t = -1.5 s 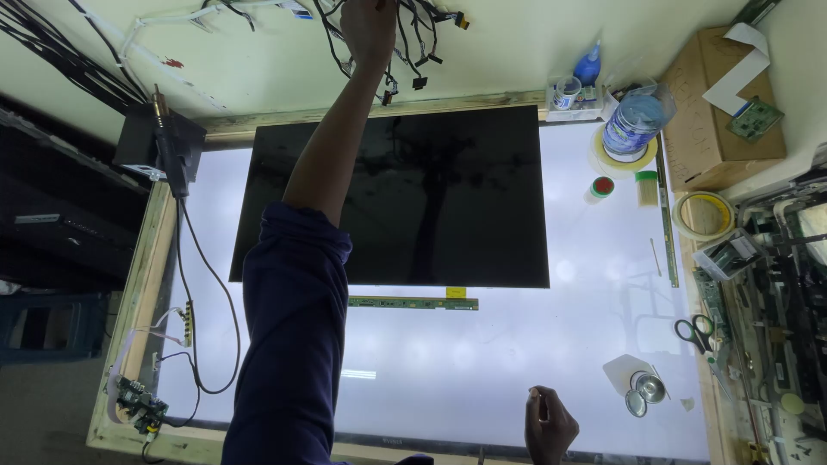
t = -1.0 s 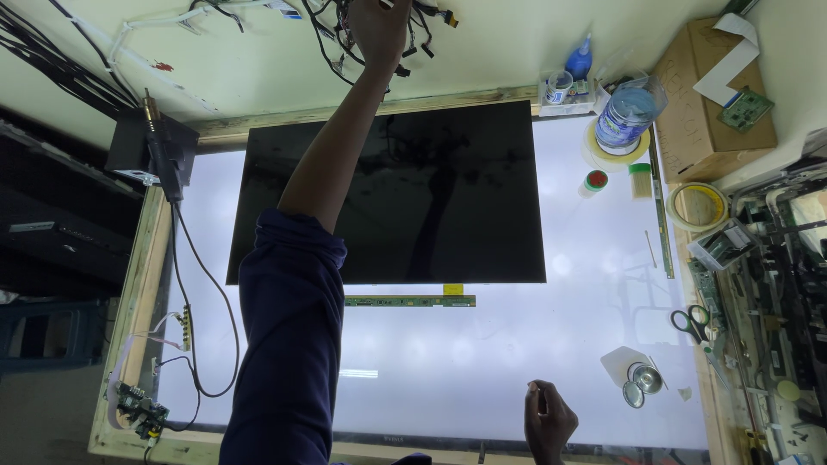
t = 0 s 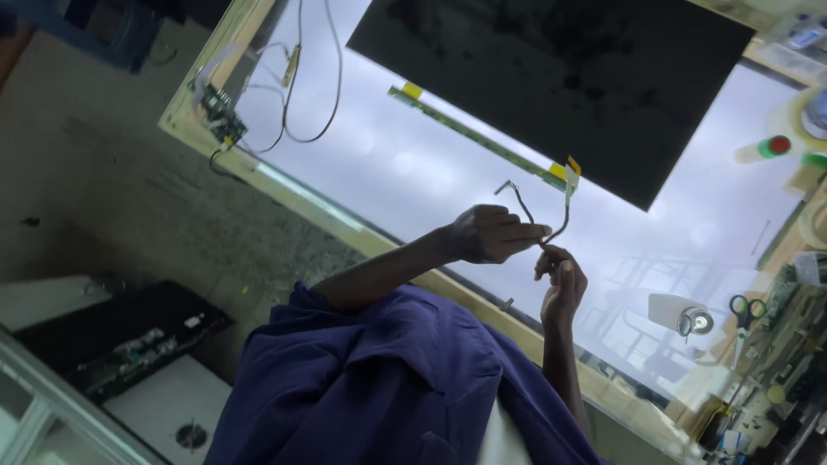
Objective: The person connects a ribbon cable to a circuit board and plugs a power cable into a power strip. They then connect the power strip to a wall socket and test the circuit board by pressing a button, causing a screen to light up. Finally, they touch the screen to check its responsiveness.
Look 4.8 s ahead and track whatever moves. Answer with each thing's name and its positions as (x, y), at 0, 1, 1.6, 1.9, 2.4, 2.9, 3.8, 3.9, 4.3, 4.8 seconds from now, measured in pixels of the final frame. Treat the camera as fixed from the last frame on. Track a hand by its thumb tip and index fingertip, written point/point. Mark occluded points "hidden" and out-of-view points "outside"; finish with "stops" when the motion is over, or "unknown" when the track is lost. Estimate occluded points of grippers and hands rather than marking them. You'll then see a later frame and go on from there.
black ribbon cable with yellow-white flat end: (553, 235) (396, 241) (372, 229) (372, 227) (351, 204) (244, 107) (238, 123) (238, 123) (246, 124) (252, 126)
green controller circuit board: (221, 115) (229, 124) (233, 125) (233, 126) (233, 129) (233, 129) (218, 134) (218, 134) (229, 137) (235, 139)
thin black power cable: (215, 161) (215, 161) (215, 161) (215, 161) (203, 170) (219, 182) (191, 185) (188, 183) (168, 194) (90, 195)
left hand: (535, 239)/(538, 241) (202, 117)/(208, 137) (211, 100)/(202, 112) (205, 101)/(198, 111) (194, 136)/(185, 142) (226, 159)/(224, 161) (229, 160)/(224, 165) (225, 159)/(225, 163) (211, 175)/(204, 181) (203, 162)/(206, 156)
right hand: (568, 258)/(544, 247) (378, 228)/(370, 228) (351, 209)/(345, 210) (351, 207)/(344, 206) (316, 191)/(324, 191) (224, 106)/(217, 109) (212, 127)/(225, 127) (213, 129)/(227, 127) (228, 133)/(234, 123) (237, 134)/(245, 128)

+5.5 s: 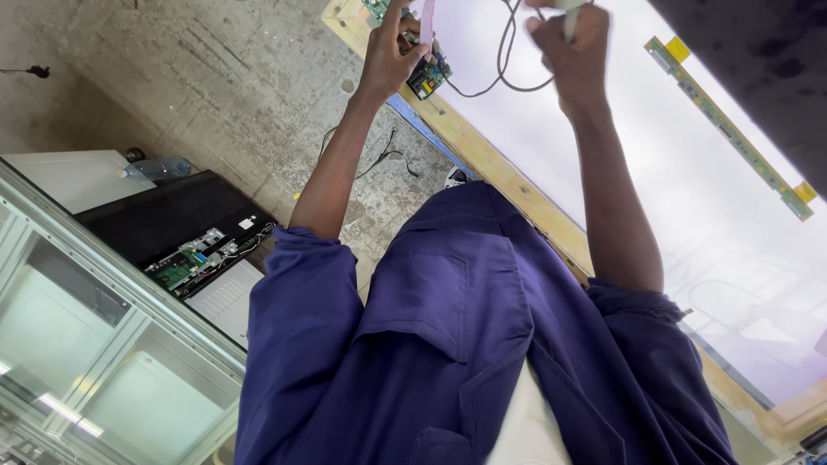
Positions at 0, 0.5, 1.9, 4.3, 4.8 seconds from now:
black ribbon cable with yellow-white flat end: (569, 15) (448, 65) (385, 22) hidden hidden
green controller circuit board: (413, 54) (409, 47) (409, 48) (401, 35) (402, 38)
black cable with small silver connector: (500, 75) (500, 75) outside outside hidden
left hand: (429, 43)/outside (416, 64)/(415, 37) (423, 66)/(380, 42) (409, 57)/outside (406, 62)/outside
right hand: (529, 21)/(524, 10) (455, 70)/(446, 58) (404, 34)/(403, 35) outside unknown

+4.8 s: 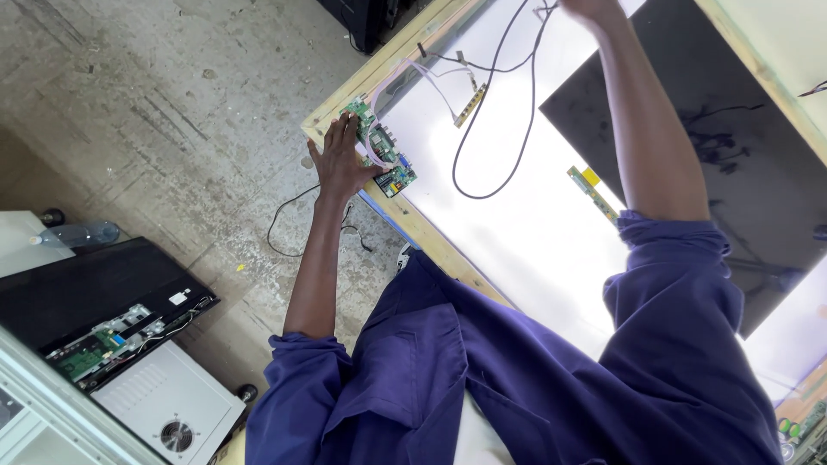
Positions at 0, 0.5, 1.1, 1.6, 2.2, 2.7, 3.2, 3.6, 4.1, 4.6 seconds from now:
black ribbon cable with yellow-white flat end: hidden hidden (648, 325) (644, 381) (584, 352) (585, 327) (587, 315) (596, 305) (589, 298) (587, 297)
green controller circuit board: (379, 147) (389, 191) (441, 234) (506, 278) stops
button strip with pale pink wires: (470, 105) (462, 130) (443, 165) (427, 195) hidden hidden hidden hidden hidden hidden
left hand: (384, 170)/(355, 115) (385, 202)/(359, 175) (456, 290)/(445, 291) (554, 324)/(557, 304) (561, 337)/(564, 340) (544, 318)/(542, 319) (545, 312)/(547, 305) (531, 314)/(526, 318) stops

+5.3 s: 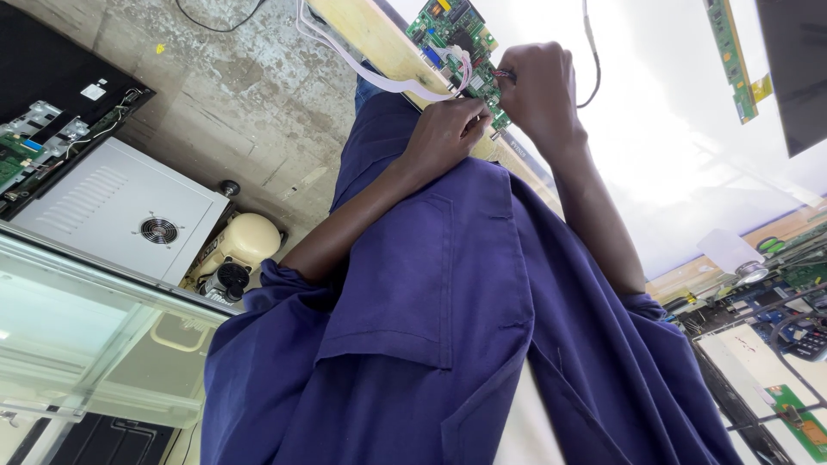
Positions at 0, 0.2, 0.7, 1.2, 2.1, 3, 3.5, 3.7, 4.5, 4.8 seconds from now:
black ribbon cable with yellow-white flat end: (597, 75) (599, 60) (598, 45) (568, 84) (609, 233) (600, 218) (553, 222) (541, 168) (621, 118) (638, 104)
green controller circuit board: (467, 59) (466, 58) (467, 60) (470, 75) (481, 198) (482, 184) (479, 132) (497, 130) (598, 69) (648, 60)
left hand: (487, 119)/(481, 127) (486, 118)/(480, 126) (487, 117)/(480, 126) (472, 115)/(456, 125) (471, 178)/(465, 157) (467, 162)/(458, 139) (474, 153)/(443, 106) (479, 148)/(428, 80) (524, 95)/(506, 86) (526, 98)/(504, 104)
right hand: (508, 82)/(517, 88) (523, 77)/(522, 85) (520, 69)/(519, 74) (497, 98)/(502, 90) (506, 238)/(526, 218) (524, 226)/(540, 208) (610, 169)/(608, 151) (562, 150)/(567, 131) (666, 90)/(651, 92) (673, 67)/(660, 78)

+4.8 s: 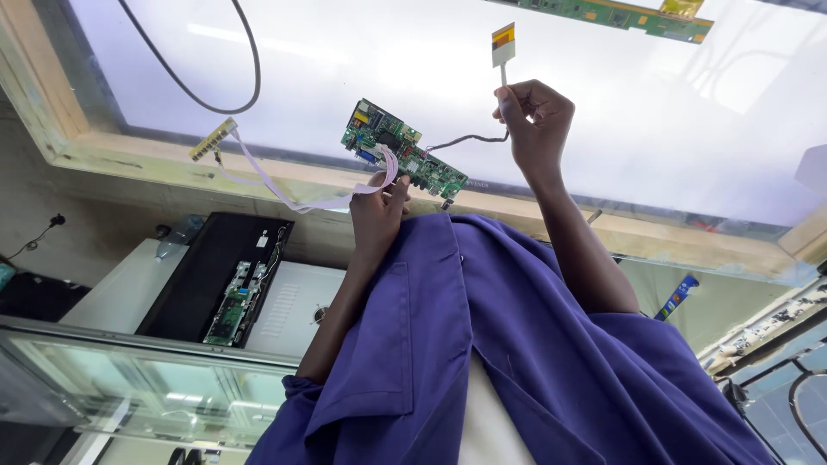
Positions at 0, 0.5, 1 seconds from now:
green controller circuit board: (404, 152) (421, 148) (421, 148)
left hand: (406, 179)/(402, 186) (443, 188)/(427, 199) (469, 95)/(465, 116)
right hand: (502, 89)/(497, 104) (506, 97)/(489, 114) (492, 124)/(480, 129)

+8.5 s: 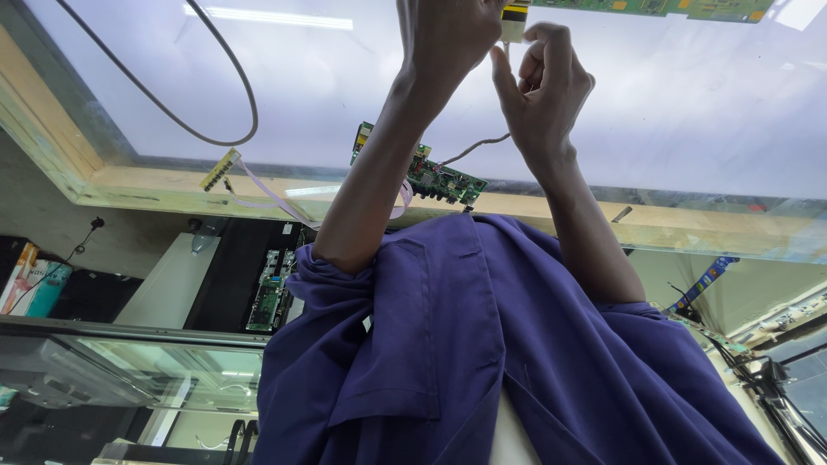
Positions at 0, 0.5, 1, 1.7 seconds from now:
black ribbon cable with yellow-white flat end: (498, 139) (500, 141) (501, 148) (507, 124)
right hand: (501, 44)/(522, 47) (522, 42)/outside (529, 47)/(525, 7) (497, 48)/(499, 12)

